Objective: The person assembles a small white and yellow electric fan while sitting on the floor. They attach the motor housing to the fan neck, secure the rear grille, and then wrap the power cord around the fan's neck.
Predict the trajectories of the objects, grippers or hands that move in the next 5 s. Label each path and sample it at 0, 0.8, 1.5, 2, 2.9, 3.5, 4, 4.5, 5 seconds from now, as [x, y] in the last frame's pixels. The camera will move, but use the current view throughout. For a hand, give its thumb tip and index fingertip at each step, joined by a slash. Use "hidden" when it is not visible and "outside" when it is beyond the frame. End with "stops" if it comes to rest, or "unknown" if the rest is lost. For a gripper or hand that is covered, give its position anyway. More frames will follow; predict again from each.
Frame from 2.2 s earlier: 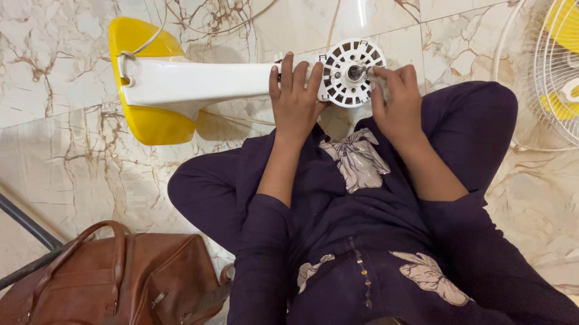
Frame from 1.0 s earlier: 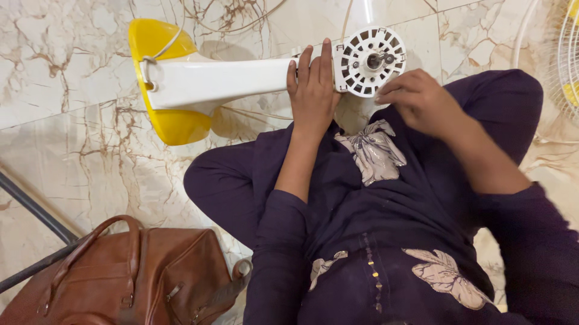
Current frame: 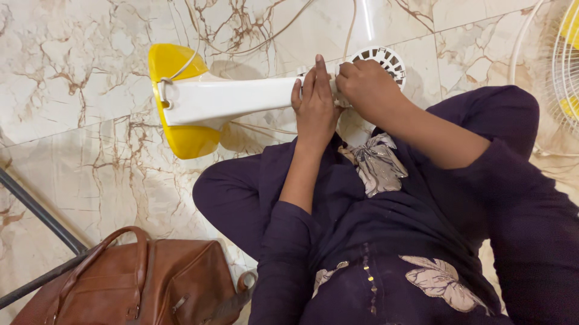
small beige cloth: hidden [369, 42] [406, 57] hidden hidden hidden hidden hidden hidden
left hand: [341, 105]/[316, 61] [337, 103]/[325, 61] [354, 108]/[317, 87] [318, 100]/[303, 94] [301, 96]/[312, 86] [310, 91]/[310, 91] [303, 88]/[312, 85] [308, 91]/[313, 85] [306, 98]/[310, 84]
right hand: [351, 91]/[349, 86] [372, 43]/[371, 38] [399, 52]/[401, 47] [377, 82]/[377, 54] [374, 86]/[375, 56] [374, 88]/[375, 58] [375, 87]/[375, 58] [376, 88]/[376, 58] [375, 96]/[376, 60]

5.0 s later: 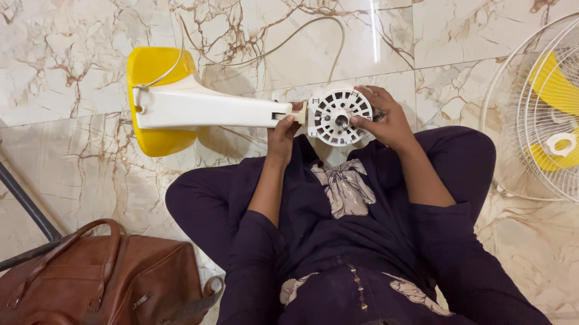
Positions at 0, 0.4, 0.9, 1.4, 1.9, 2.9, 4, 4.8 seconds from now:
white and yellow fan body: [248, 112] [246, 113] [247, 125] [245, 128] [245, 129] [245, 139] stops
small beige cloth: hidden hidden hidden hidden [344, 109] [316, 103] [338, 72] [340, 100]
left hand: [290, 117]/[295, 105] [289, 111]/[293, 102] [294, 121]/[295, 111] [292, 126]/[290, 120] [290, 129]/[284, 135] [312, 142]/[297, 142] [332, 137]/[298, 105] [331, 139]/[299, 106]
right hand: [352, 122]/[356, 90] [349, 121]/[354, 90] [347, 124]/[349, 92] [340, 125]/[343, 94] [342, 128]/[338, 98] [328, 124]/[317, 105] [346, 91]/[341, 68] [348, 113]/[342, 97]

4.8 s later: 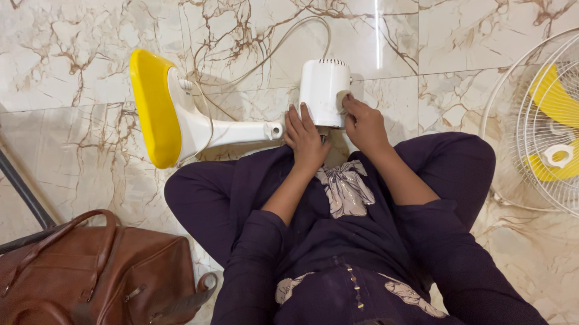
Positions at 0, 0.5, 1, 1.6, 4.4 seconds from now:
white and yellow fan body: [247, 132] [246, 130] [248, 131] [250, 133] [264, 137]
small beige cloth: [342, 100] [338, 105] [330, 95] [337, 86] hidden
left hand: [332, 139]/[301, 105] [328, 141]/[301, 105] [330, 142]/[303, 105] [331, 143]/[303, 105] [311, 132]/[310, 122]
right hand: [350, 114]/[344, 98] [340, 123]/[335, 105] [334, 116]/[325, 101] [344, 102]/[337, 87] [367, 109]/[376, 114]

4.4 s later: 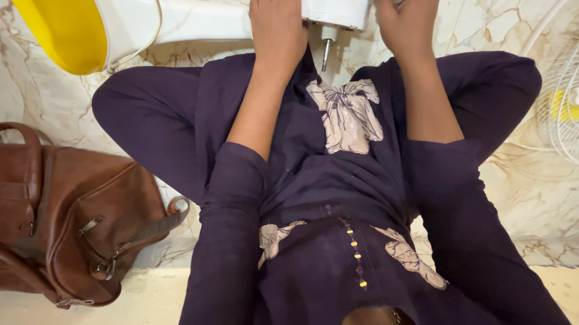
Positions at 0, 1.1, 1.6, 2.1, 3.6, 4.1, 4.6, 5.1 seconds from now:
white and yellow fan body: [223, 22] [221, 26] [220, 25] [218, 28] [206, 30] [201, 27] [200, 29] [195, 27]
small beige cloth: hidden hidden [346, 8] hidden hidden hidden [357, 0] [352, 22]
left hand: [294, 21]/[295, 3] [336, 30]/outside [336, 29]/outside [337, 34]/outside outside outside outside outside

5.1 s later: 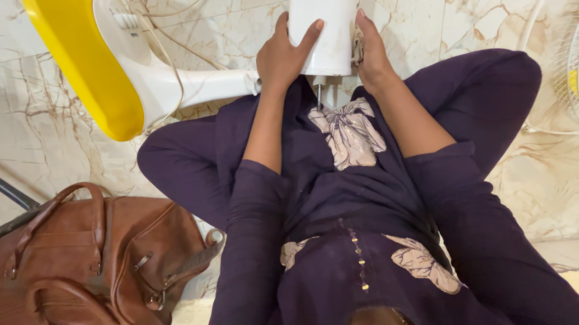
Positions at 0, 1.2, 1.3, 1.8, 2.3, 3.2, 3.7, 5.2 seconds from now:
white and yellow fan body: [224, 84] [217, 87] [216, 87] [214, 86] [214, 88] [203, 85] [201, 90] [198, 91]
small beige cloth: [357, 48] hidden hidden [359, 62] [353, 37] [329, 31] [311, 26] [299, 38]
left hand: [321, 28]/[289, 15] [328, 80]/[277, 15] [327, 86]/[279, 20] [319, 115]/[282, 43] [318, 111]/[290, 46] [316, 106]/[281, 35] [314, 109]/[286, 42] [313, 108]/[280, 37]
right hand: [362, 15]/[341, 11] [354, 50]/[352, 15] [350, 60]/[352, 20] [344, 96]/[345, 38] [357, 50]/[342, 33] [288, 67]/[277, 27] [302, 39]/[300, 3] [309, 52]/[295, 37]

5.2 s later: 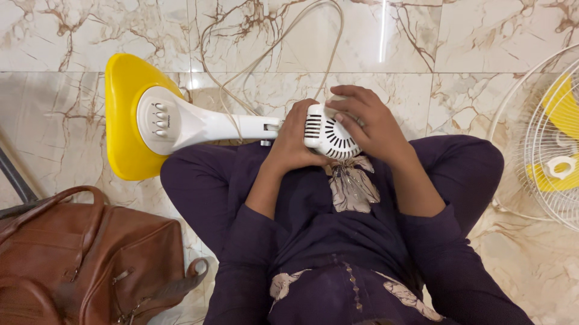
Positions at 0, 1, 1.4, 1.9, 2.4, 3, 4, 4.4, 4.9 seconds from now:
small beige cloth: [333, 106] [341, 99] [340, 99] [342, 100] [342, 100] [354, 97] [349, 100] [356, 97] [353, 117]
left hand: [330, 160]/[315, 102] [330, 161]/[316, 103] [327, 130]/[316, 103] [328, 128]/[318, 104] [341, 148]/[329, 111] [333, 139]/[333, 114] [331, 131]/[332, 113] stops
right hand: [338, 117]/[330, 104] [348, 100]/[338, 96] [347, 101]/[337, 98] [349, 102]/[339, 98] [350, 99]/[340, 100] [362, 95]/[354, 97] [356, 101]/[346, 97] [365, 96]/[351, 96] [360, 119]/[354, 109]

